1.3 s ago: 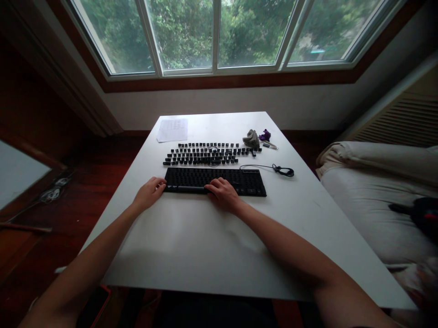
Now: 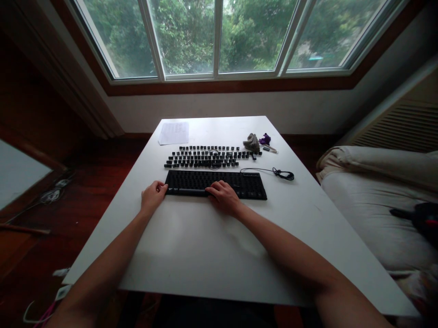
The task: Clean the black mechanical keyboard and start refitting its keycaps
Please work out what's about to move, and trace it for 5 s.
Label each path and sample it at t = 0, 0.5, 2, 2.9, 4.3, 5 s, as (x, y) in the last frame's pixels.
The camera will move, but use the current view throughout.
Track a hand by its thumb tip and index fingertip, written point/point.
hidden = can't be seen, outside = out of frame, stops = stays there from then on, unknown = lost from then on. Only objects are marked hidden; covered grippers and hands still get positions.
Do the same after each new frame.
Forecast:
left hand: (166, 186)/(164, 187) (169, 187)/(164, 184) (187, 202)/(193, 191) (182, 195)/(185, 185) (176, 192)/(180, 190) (166, 178)/(169, 176)
right hand: (210, 197)/(206, 191) (210, 196)/(205, 190) (216, 190)/(214, 191) (220, 186)/(220, 193) (212, 198)/(208, 189) (212, 197)/(208, 190)

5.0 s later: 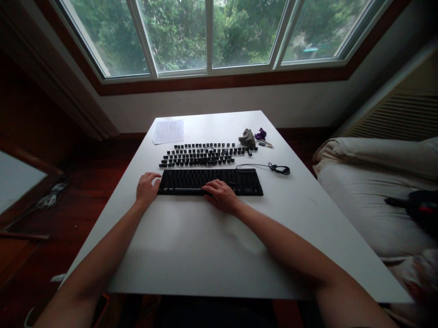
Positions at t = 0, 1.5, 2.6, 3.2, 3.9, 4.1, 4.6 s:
black mechanical keyboard: (210, 181) (206, 175) stops
wide black keycap: (163, 165) (162, 172) (162, 177) stops

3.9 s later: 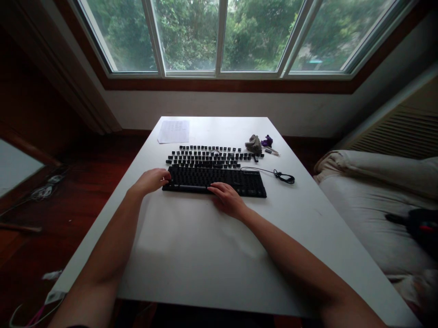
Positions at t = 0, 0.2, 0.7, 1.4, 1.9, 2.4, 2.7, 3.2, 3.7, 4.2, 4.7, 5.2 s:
right hand: (215, 199)/(208, 189) (215, 199)/(208, 189) (215, 199)/(208, 189) (215, 199)/(208, 189) (215, 199)/(207, 189) (215, 199)/(207, 189) (215, 199)/(207, 189) (196, 190)/(192, 187) (170, 182)/(171, 179) (168, 180)/(168, 180) (166, 182)/(167, 183) (167, 181)/(168, 184)

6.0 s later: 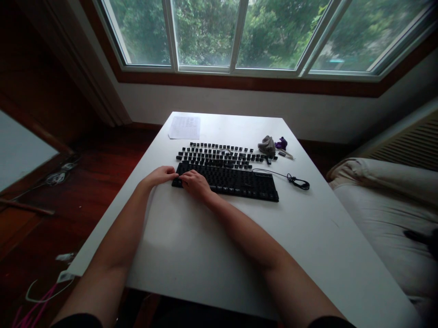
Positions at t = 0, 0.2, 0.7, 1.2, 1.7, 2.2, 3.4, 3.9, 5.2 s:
small black keycap: hidden hidden hidden (184, 162) (184, 162) (185, 161) (185, 176) stops
left hand: (178, 175)/(172, 178) (179, 176)/(172, 178) (179, 175)/(173, 178) (175, 167)/(173, 167) (181, 164)/(182, 162) (184, 163)/(185, 161) (184, 177)/(185, 177) stops
right hand: (183, 181)/(179, 180) (183, 183)/(179, 181) (182, 183)/(179, 181) (175, 189)/(172, 189) (208, 201)/(200, 197) (211, 201)/(203, 192) (219, 193)/(210, 187) stops

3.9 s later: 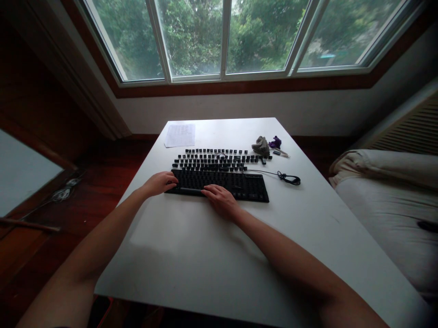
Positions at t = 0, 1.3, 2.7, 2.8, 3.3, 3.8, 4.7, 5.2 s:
left hand: (177, 185)/(179, 184) (176, 186)/(178, 185) (178, 185)/(174, 183) (177, 184)/(174, 183) (176, 185)/(175, 182) (180, 172)/(182, 171) (185, 171)/(186, 168) (186, 171)/(185, 168)
right hand: (210, 198)/(201, 192) (210, 200)/(201, 192) (210, 203)/(201, 194) (210, 203)/(202, 194) (211, 203)/(203, 194) (208, 206)/(201, 194) (205, 209)/(199, 195) (200, 219)/(192, 204)

